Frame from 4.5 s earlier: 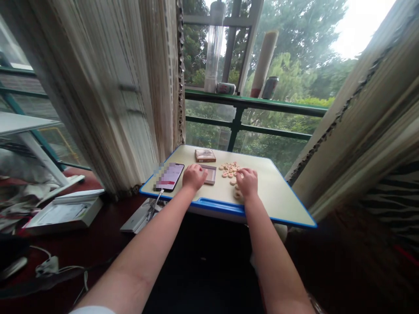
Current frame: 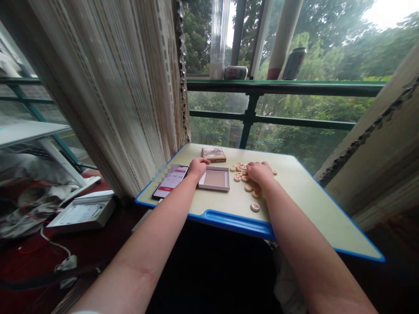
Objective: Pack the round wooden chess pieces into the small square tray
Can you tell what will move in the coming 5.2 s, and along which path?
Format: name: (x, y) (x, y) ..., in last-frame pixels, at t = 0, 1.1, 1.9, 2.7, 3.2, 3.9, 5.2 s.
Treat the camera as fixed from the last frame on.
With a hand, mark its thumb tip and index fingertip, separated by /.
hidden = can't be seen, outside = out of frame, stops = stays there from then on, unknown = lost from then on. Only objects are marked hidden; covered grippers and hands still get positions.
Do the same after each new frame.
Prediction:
small square tray: (215, 179) (218, 181) (219, 183) (218, 184) (219, 184) (222, 188) (221, 189)
round wooden chess piece: hidden (233, 170) (223, 179) (220, 179) (221, 180) (219, 179) (216, 177)
left hand: (204, 166)/(210, 163) (206, 167)/(213, 164) (206, 167)/(213, 166) (208, 168)/(214, 169) (208, 168)/(214, 168) (211, 170)/(218, 170) (211, 173)/(220, 171)
right hand: (247, 167)/(247, 169) (229, 168)/(226, 167) (223, 177)/(222, 178) (222, 175)/(219, 175) (219, 180)/(220, 180) (220, 179)/(221, 179) (216, 177)/(219, 177)

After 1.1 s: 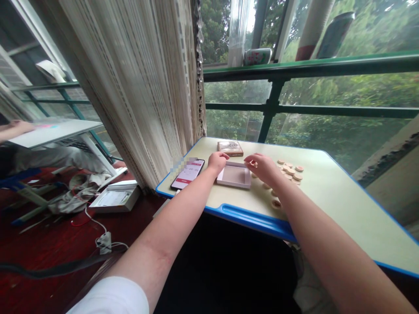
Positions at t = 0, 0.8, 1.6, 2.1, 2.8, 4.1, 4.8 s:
small square tray: (234, 175) (234, 177) (233, 178) (234, 179) (238, 183) stops
round wooden chess piece: (250, 165) (239, 174) (236, 173) (237, 175) (235, 174) (232, 172) (231, 171)
left hand: (221, 161)/(228, 158) (222, 160)/(228, 160) (223, 162)/(230, 163) (223, 162)/(230, 162) (226, 164)/(234, 164) (226, 167)/(236, 165) (227, 168)/(235, 166)
right hand: (246, 162)/(242, 161) (239, 171)/(238, 172) (238, 170)/(235, 169) (235, 174)/(236, 174) (236, 174)/(237, 174) (232, 172)/(235, 172) (236, 174)/(233, 171)

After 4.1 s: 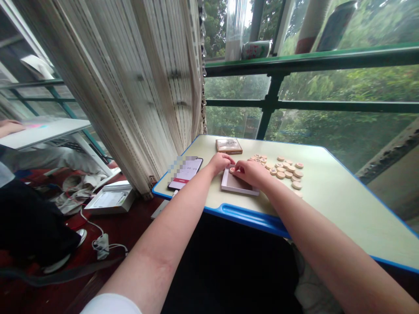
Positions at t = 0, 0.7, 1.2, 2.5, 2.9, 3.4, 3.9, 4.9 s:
round wooden chess piece: (232, 170) (232, 170) (232, 170) (243, 178) stops
right hand: (233, 170)/(236, 170) (236, 173)/(233, 169) (235, 173)/(231, 169) (286, 167)/(284, 161) (272, 173)/(269, 171) (274, 177)/(267, 174) (281, 180)/(280, 177) (286, 172)/(284, 171)

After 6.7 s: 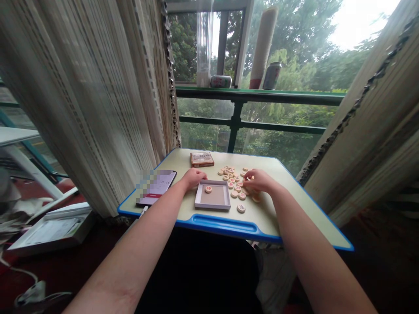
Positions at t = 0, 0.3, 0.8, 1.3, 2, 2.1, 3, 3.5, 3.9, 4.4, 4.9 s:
small square tray: (213, 195) (216, 198) (216, 204) (216, 210) (219, 213) (218, 213) (216, 213) (217, 212) (215, 210) (216, 207) (216, 207)
round wooden chess piece: (208, 189) (208, 189) (208, 189) (208, 189) (203, 198) (202, 198) (204, 196) stops
round wooden chess piece: (245, 182) (227, 178) (216, 188) (212, 196) (211, 204) (210, 205) (209, 204) (209, 205) (208, 202) (211, 195) (204, 191)
left hand: (205, 176)/(207, 181) (208, 177)/(207, 183) (203, 185)/(210, 186) (204, 188)/(213, 189) (205, 191)/(210, 192) (205, 191)/(210, 192) (206, 190)/(209, 190) (207, 189)/(209, 190) (207, 188)/(210, 189) (204, 183)/(208, 185) (201, 181)/(208, 182)
right hand: (244, 183)/(243, 181) (225, 178)/(228, 175) (216, 191)/(213, 189) (212, 197)/(211, 194) (209, 199)/(206, 198) (209, 201)/(204, 198) (208, 208)/(206, 200) (208, 203)/(203, 200) (209, 206)/(208, 200) (209, 198)/(209, 196) (205, 193)/(207, 192)

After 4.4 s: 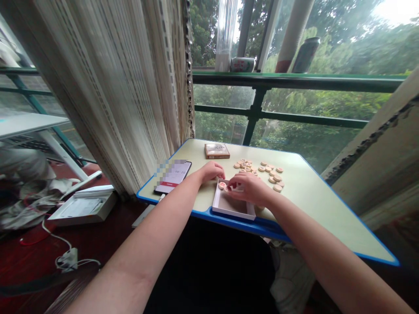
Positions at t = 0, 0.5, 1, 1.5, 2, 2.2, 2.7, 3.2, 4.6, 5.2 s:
round wooden chess piece: (230, 188) (222, 183) (223, 183) (222, 183) (221, 183) (221, 182) (222, 182) (226, 185) (234, 196) (234, 187)
left hand: (221, 175)/(226, 178) (218, 173)/(226, 175) (220, 173)/(225, 175) (220, 172)/(225, 175) (219, 170)/(224, 174) (219, 170)/(224, 174) (220, 174)/(223, 178) (226, 178)/(228, 182) (239, 199)/(238, 193) (235, 190)/(235, 187)
right hand: (228, 192)/(227, 189) (223, 186)/(224, 185) (224, 188)/(223, 179) (224, 186)/(223, 182) (223, 186)/(224, 183) (222, 186)/(224, 182) (227, 185)/(225, 178) (280, 175)/(278, 174) (279, 177)/(272, 175) (273, 178)/(272, 178)

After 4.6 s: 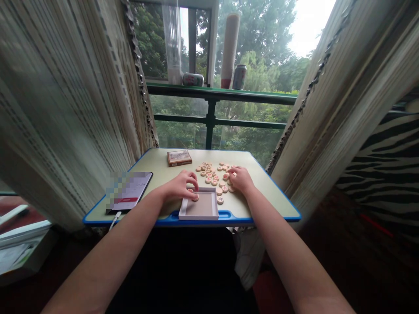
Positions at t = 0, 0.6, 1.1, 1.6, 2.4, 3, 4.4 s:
left hand: (198, 197)/(198, 193) (195, 191)/(195, 188) (194, 193)/(195, 190) (194, 193)/(197, 190) (199, 189)/(201, 187) (200, 191)/(203, 186) (197, 188)/(202, 185)
right hand: (231, 173)/(227, 172) (227, 174)/(228, 174) (232, 175)/(230, 176) (231, 175)/(230, 181) (231, 178)/(235, 178) (233, 177)/(234, 177) (236, 189)/(233, 186)

